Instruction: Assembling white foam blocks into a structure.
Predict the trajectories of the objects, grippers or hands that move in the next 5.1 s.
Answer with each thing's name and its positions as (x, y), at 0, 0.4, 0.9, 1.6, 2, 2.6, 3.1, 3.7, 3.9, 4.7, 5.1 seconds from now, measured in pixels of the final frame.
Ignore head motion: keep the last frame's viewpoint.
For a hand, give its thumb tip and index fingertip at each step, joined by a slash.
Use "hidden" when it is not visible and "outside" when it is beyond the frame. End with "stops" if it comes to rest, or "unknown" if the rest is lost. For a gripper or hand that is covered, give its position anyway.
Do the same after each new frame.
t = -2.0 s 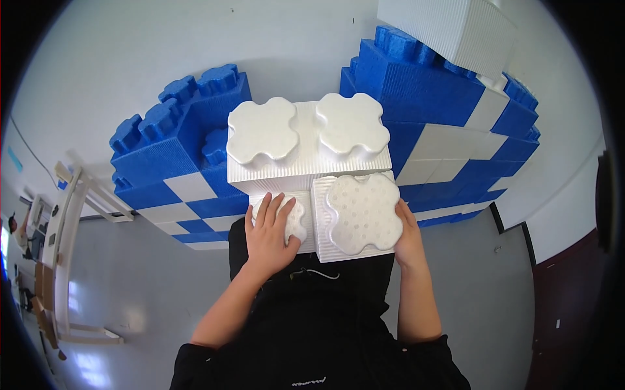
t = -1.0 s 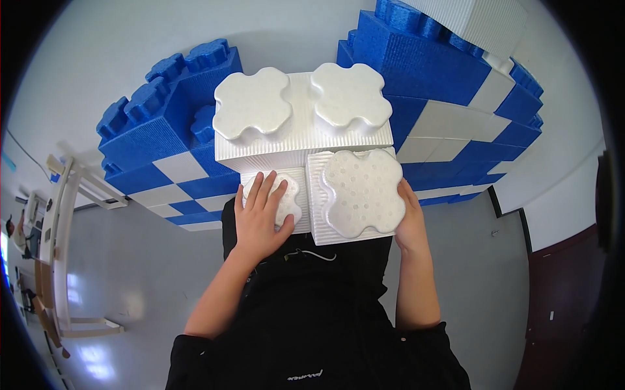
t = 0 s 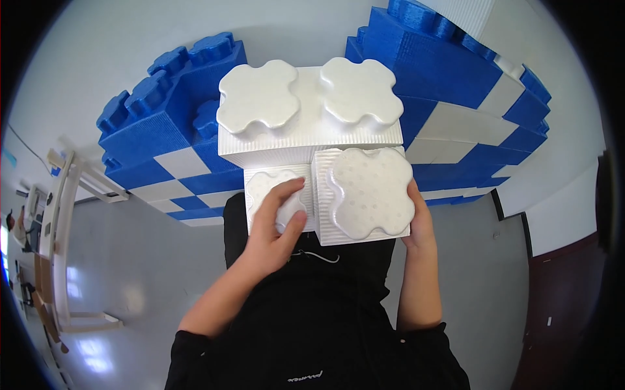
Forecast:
left hand: (303, 217)/(302, 191) (329, 208)/(311, 173) (323, 207)/(308, 175) (324, 213)/(312, 181) (308, 203)/(309, 185) (308, 217)/(308, 195) (321, 225)/(313, 196) (334, 235)/(315, 196) (330, 220)/(314, 191) (334, 228)/(315, 188) (335, 231)/(315, 188)
right hand: (411, 178)/(391, 169) (392, 181)/(376, 168) (402, 180)/(384, 172) (410, 182)/(384, 173) (393, 173)/(375, 168) (395, 171)/(376, 166) (389, 174)/(371, 170) (396, 174)/(380, 168) (397, 174)/(381, 167) (397, 174)/(387, 165) (397, 175)/(385, 163)

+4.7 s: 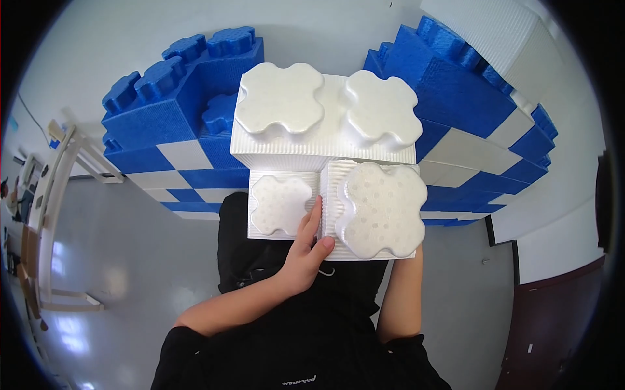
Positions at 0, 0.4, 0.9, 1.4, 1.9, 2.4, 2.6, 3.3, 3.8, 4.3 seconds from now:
small white single-stud foam block: (376, 211) (378, 210) (380, 210) (378, 213) (375, 217) (387, 246) (323, 251) (264, 215) (269, 204) (269, 204)
left hand: (335, 241)/(319, 198) (336, 245)/(319, 199) (330, 244)/(319, 200) (340, 256)/(318, 199) (336, 259)/(317, 202) (338, 322)/(314, 217) (284, 304)/(244, 218) (211, 245)/(232, 217) (216, 238)/(235, 208) (210, 186)/(228, 166)
right hand: (400, 193)/(391, 182) (401, 194)/(390, 180) (399, 185)/(387, 171) (399, 184)/(386, 169) (402, 198)/(388, 178) (391, 251)/(377, 223) (371, 243)/(353, 214) (313, 241)/(328, 202) (318, 226)/(327, 196) (325, 209)/(340, 176)

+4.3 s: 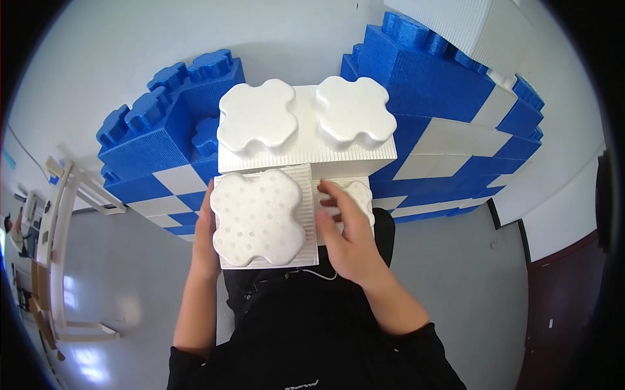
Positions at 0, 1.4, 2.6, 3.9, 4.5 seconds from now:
left hand: (204, 208)/(220, 187) (225, 213)/(241, 201) (224, 224)/(237, 211) (211, 227)/(235, 211) (213, 226)/(238, 212)
right hand: (312, 216)/(324, 182) (314, 207)/(316, 187) (311, 214)/(310, 190) (307, 228)/(311, 189) (312, 227)/(312, 188)

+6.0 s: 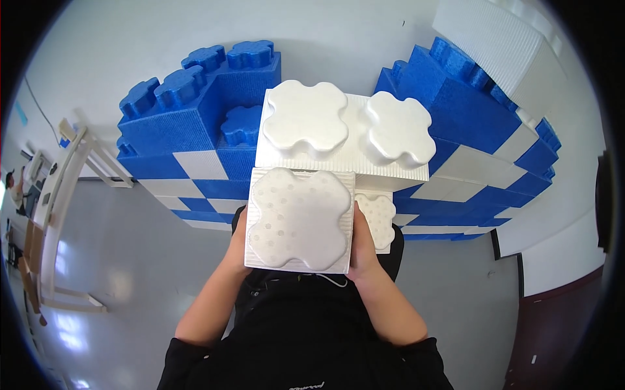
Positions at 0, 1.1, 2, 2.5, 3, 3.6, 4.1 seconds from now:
small white single-stud foam block: (299, 219) (417, 231) (401, 217) (399, 216) (392, 214) (397, 222) (395, 222)
left hand: (262, 213)/(267, 198) (395, 253)/(354, 208) (364, 220)/(342, 201) (361, 220)/(341, 201) (356, 220)/(335, 205) (358, 236)/(337, 215) (358, 235)/(338, 214)
right hand: (351, 200)/(321, 192) (427, 228)/(441, 200) (421, 216)/(418, 195) (434, 216)/(420, 199) (428, 212)/(413, 199) (422, 215)/(408, 200) (428, 218)/(413, 203)

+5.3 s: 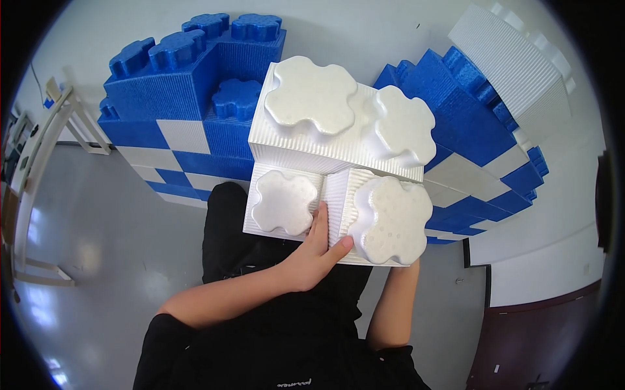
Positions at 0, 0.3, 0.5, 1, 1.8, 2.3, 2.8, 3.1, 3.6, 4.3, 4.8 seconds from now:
small white single-stud foam block: (383, 218) (383, 217) (390, 220) (387, 219) (386, 219) (391, 222) (393, 251) (318, 237) (286, 204) (295, 200) (294, 199)
left hand: (348, 237)/(320, 207) (348, 246)/(321, 205) (351, 259)/(325, 204) (350, 271)/(328, 208) (348, 272)/(328, 209) (351, 282)/(332, 212) (334, 315)/(327, 219) (257, 285)/(246, 211) (243, 243)/(226, 189) (301, 213)/(321, 153) (294, 211)/(311, 154)
right hand: (382, 220)/(387, 193) (365, 221)/(375, 195) (378, 218)/(388, 195) (376, 225)/(381, 198) (370, 229)/(383, 191) (377, 232)/(390, 203) (386, 236)/(394, 209) (379, 255)/(367, 211) (312, 257)/(343, 200) (321, 213)/(332, 157) (312, 211)/(322, 158)

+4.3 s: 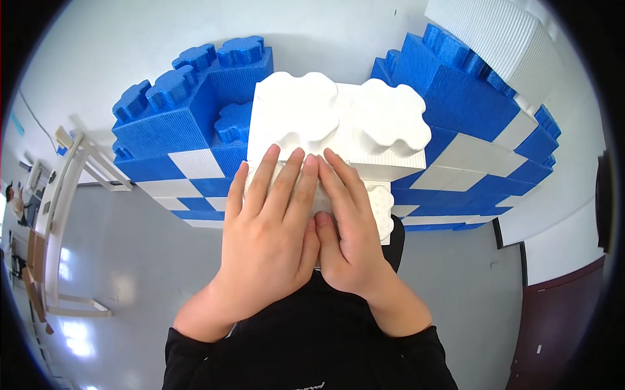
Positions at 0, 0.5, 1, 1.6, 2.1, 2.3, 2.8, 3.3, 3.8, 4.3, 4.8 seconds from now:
small white single-stud foam block: (293, 210) (293, 209) (292, 211) (295, 209) (300, 212) (299, 216) (296, 219) (295, 221) (294, 221) (294, 226) (290, 217)
left hand: (300, 221)/(309, 162) (296, 220)/(301, 165) (297, 219)/(299, 168) (323, 257)/(329, 182) (312, 244)/(329, 180) (311, 251)/(326, 190) (310, 256)/(326, 195) (312, 257)/(328, 197) (311, 257)/(326, 195) (313, 262)/(308, 224) (316, 255)/(304, 204)
right hand: (322, 218)/(321, 164) (314, 217)/(313, 166) (315, 218)/(312, 168) (362, 202)/(369, 209) (357, 202)/(363, 209) (357, 206)/(364, 213) (359, 206)/(363, 215) (359, 207)/(363, 217) (359, 207)/(364, 217) (361, 209)/(365, 220) (359, 204)/(364, 215)

